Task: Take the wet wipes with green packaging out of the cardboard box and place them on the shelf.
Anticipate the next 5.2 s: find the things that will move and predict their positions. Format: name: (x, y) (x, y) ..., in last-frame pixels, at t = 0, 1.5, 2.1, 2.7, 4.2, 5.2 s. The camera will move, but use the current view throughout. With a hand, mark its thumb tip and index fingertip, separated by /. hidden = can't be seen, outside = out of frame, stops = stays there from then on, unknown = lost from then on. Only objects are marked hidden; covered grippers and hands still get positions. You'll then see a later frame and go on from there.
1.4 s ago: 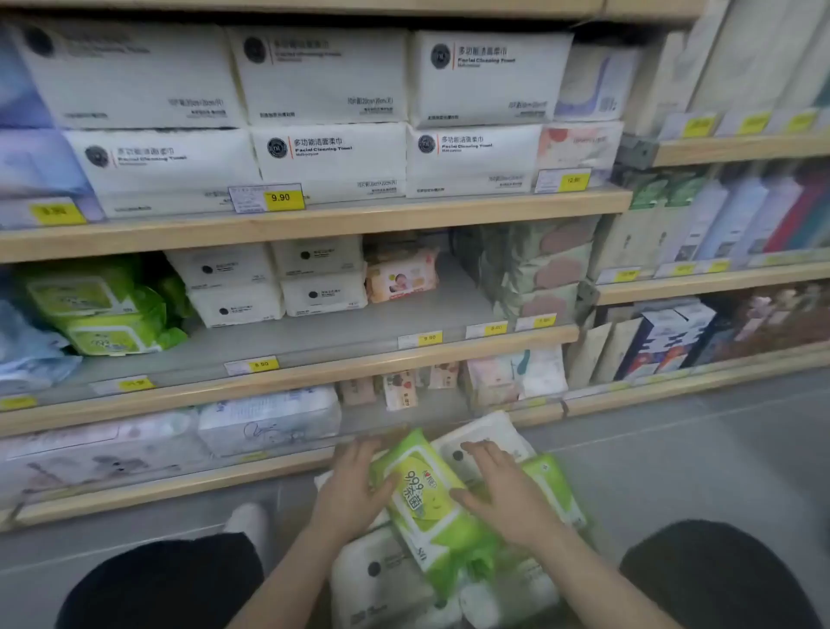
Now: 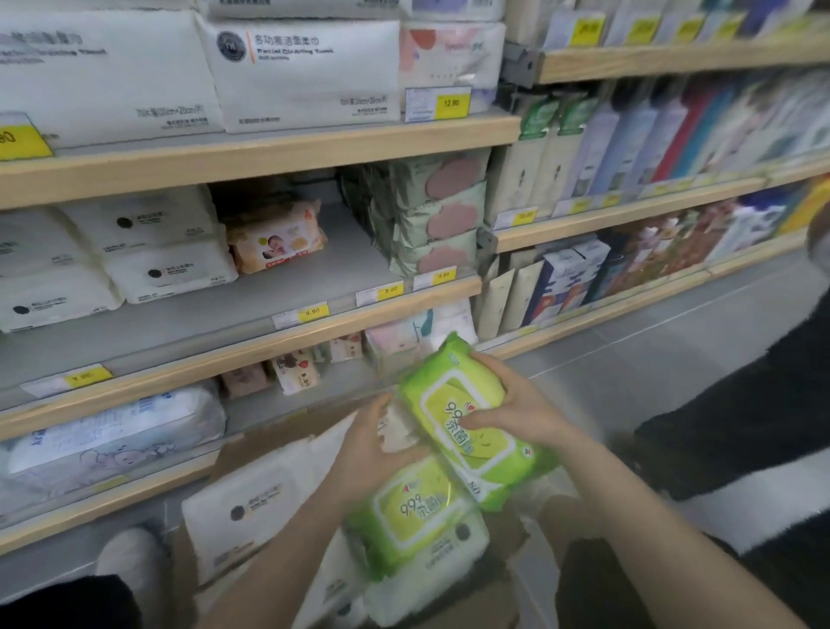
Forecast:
green wet wipes pack: (473, 421) (257, 368) outside outside outside outside
green wet wipes pack: (409, 510) (67, 474) outside outside (81, 408) (135, 364)
left hand: (434, 449)/(400, 395) (114, 487)/(42, 396) outside outside (22, 429)/outside (44, 399)/(51, 366)
right hand: (460, 428)/(465, 356) (244, 386)/(225, 311) (10, 356)/outside (7, 361)/outside (27, 420)/(33, 354) (75, 377)/(105, 337)

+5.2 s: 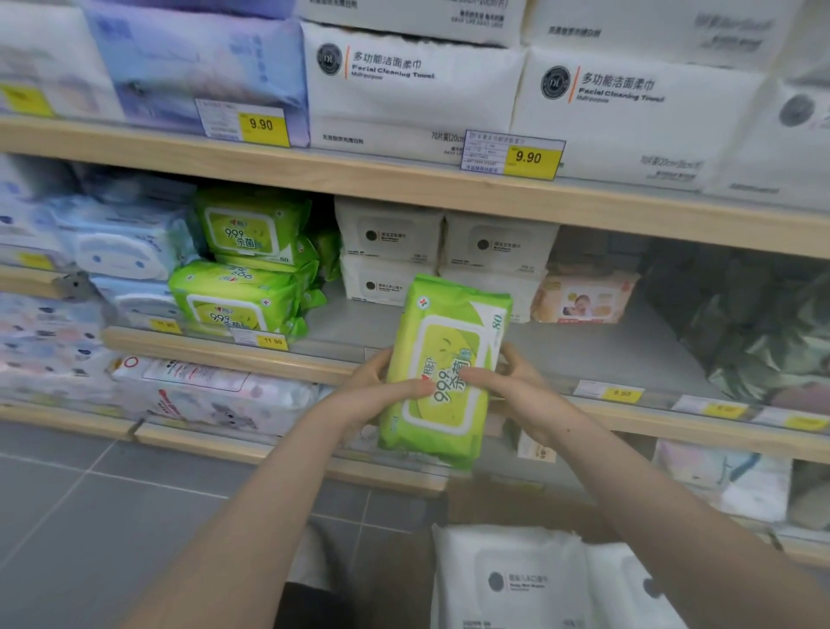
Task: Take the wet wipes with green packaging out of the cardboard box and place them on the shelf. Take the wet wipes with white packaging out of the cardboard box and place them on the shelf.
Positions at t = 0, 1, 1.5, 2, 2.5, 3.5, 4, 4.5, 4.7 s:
green wet wipes pack: (445, 371) (257, 261) (222, 244) stops
white wet wipes pack: (642, 586) (642, 586) (642, 586) (642, 586) (649, 592) outside outside (592, 427) (512, 361)
white wet wipes pack: (510, 580) (510, 580) (510, 580) (510, 580) (518, 580) (500, 568) (467, 516) (368, 421) (318, 413)
left hand: (440, 387)/(425, 352) (212, 257)/(195, 258) (174, 242)/(164, 241) (346, 347)/(331, 330) (591, 582)/(588, 526) outside/(554, 550) (481, 612)/(519, 509) (384, 495)/(393, 397) (324, 479)/(337, 385)
right hand: (457, 375)/(470, 345) (282, 275)/(316, 239) (244, 265)/(288, 240) (408, 346)/(421, 305) (670, 585)/(672, 508) outside/(675, 585) outside/(675, 567) (599, 464)/(598, 377) (505, 396)/(513, 313)

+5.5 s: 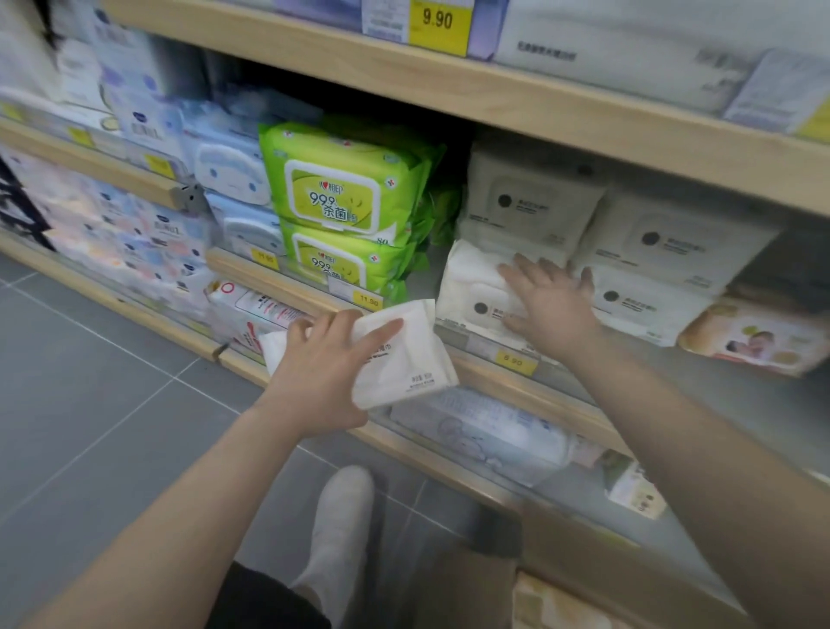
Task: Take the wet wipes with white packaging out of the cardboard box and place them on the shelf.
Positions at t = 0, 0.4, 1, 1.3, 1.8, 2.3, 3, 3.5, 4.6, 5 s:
white wet wipes pack: (499, 296) (488, 282) (504, 270) (504, 270) (504, 270) (504, 270) (514, 272) (505, 273) (500, 278) (500, 278)
white wet wipes pack: (367, 357) (365, 360) (397, 368) (476, 396) (612, 376) (644, 329) (624, 332) (618, 317) (607, 303) (607, 303)
left hand: (357, 418)/(391, 323) (357, 416)/(389, 323) (381, 429)/(422, 335) (477, 461)/(510, 350) (596, 422)/(555, 339) (623, 364)/(593, 303) (526, 292)/(531, 252) (518, 297)/(526, 254) outside outside
right hand: (506, 318)/(507, 260) (521, 309)/(506, 260) (485, 318)/(504, 271) (508, 406)/(552, 328) (687, 400)/(717, 332) (675, 373)/(750, 308) (623, 351)/(638, 291) (613, 353)/(622, 303) outside outside

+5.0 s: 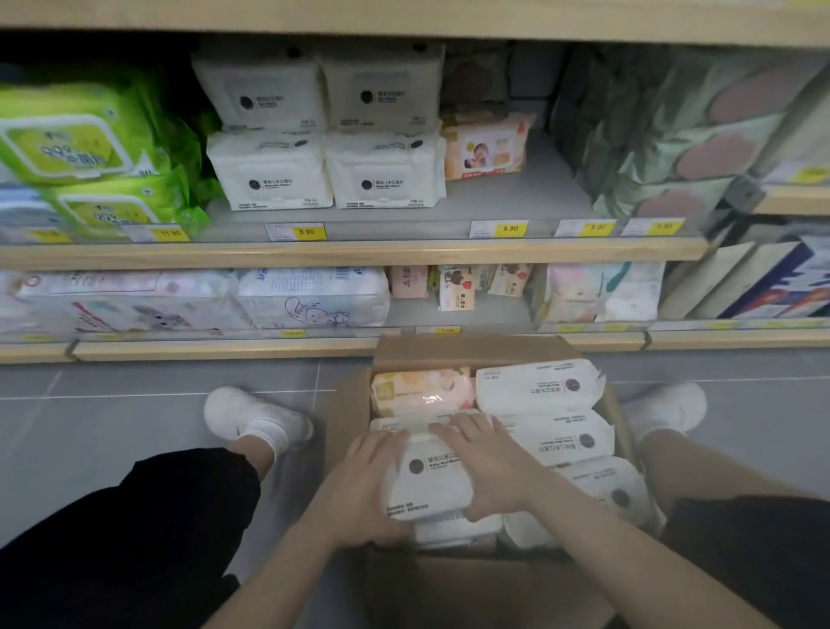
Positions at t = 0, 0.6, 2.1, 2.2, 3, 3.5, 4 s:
white wet wipes pack: (428, 473) (464, 436) (679, 375) (678, 373) (598, 293) (373, 187) (256, 177)
white wet wipes pack: (538, 386) (538, 386) (511, 406) (511, 403) (407, 325) (251, 310) (232, 304)
left hand: (421, 528)/(407, 429) (444, 424)/(414, 376) (569, 413)/(534, 385) (565, 409)/(533, 386) (432, 306)/(416, 257) (219, 276)/(202, 238) (172, 261)/(155, 225)
right hand: (463, 512)/(432, 421) (473, 478)/(475, 380) (657, 396)/(687, 350) (658, 395)/(688, 349) (584, 322)/(616, 255) (377, 222)/(383, 142) (268, 202)/(256, 137)

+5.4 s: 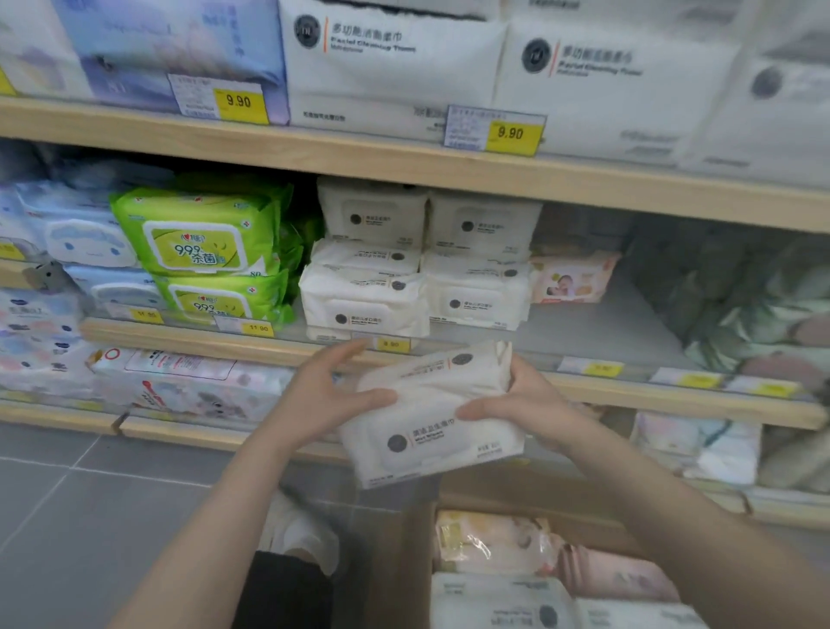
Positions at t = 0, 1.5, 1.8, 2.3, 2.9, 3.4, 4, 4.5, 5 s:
white wet wipes pack: (432, 415) (485, 293) (475, 311) (476, 314) stops
white wet wipes pack: outside outside outside outside outside outside outside (588, 600) (522, 575)
white wet wipes pack: (638, 615) (638, 615) (638, 615) (638, 615) (638, 615) (638, 615) (638, 615) (638, 615) outside
left hand: (395, 397)/(378, 341) (401, 333)/(396, 285) (394, 339)/(392, 286) (393, 344)/(394, 284) (568, 604)/(571, 548) outside outside outside/(570, 548) outside/(500, 525)
right hand: (460, 418)/(464, 367) (484, 319)/(466, 252) (462, 334)/(447, 279) (465, 342)/(451, 280) (653, 628)/(628, 552) outside outside outside/(699, 566) outside/(616, 585)

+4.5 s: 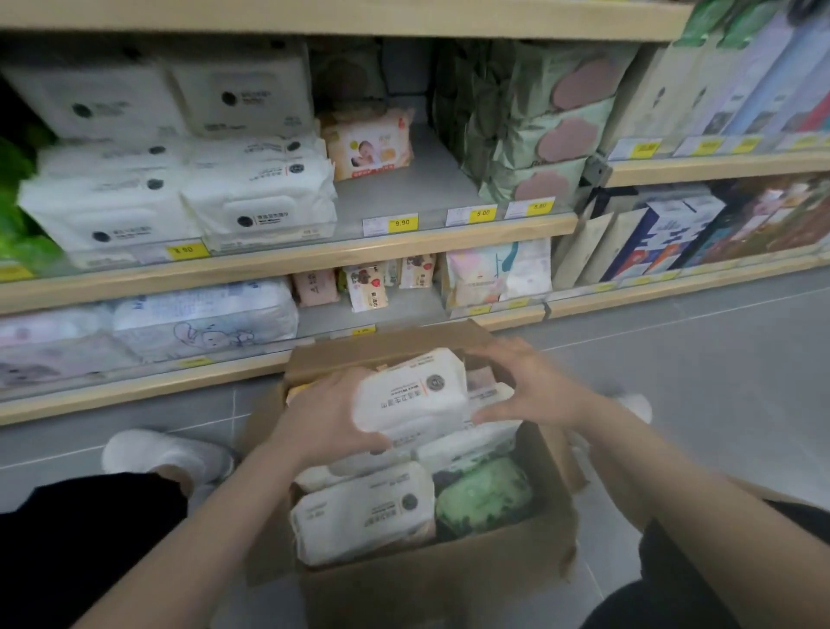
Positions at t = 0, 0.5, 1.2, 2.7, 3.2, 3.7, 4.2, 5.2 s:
white wet wipes pack: (389, 402) (347, 402) (214, 345) outside (25, 288) (113, 303) (197, 281) (219, 121)
white wet wipes pack: (469, 438) (463, 425) (435, 309) (78, 113) (59, 100) stops
left hand: (391, 444)/(375, 371) (343, 448)/(330, 377) (221, 391)/(211, 314) (46, 346)/(3, 287) (71, 337)/(31, 275) (143, 338)/(138, 263) (188, 292)/(141, 215) (208, 160)/(178, 126)
right hand: (470, 417)/(464, 349) (470, 451)/(443, 392) (443, 337)/(427, 270) (144, 168)/(69, 100) (94, 160)/(46, 93) (204, 309)/(213, 200) (262, 294)/(277, 240) (264, 123)/(306, 55)

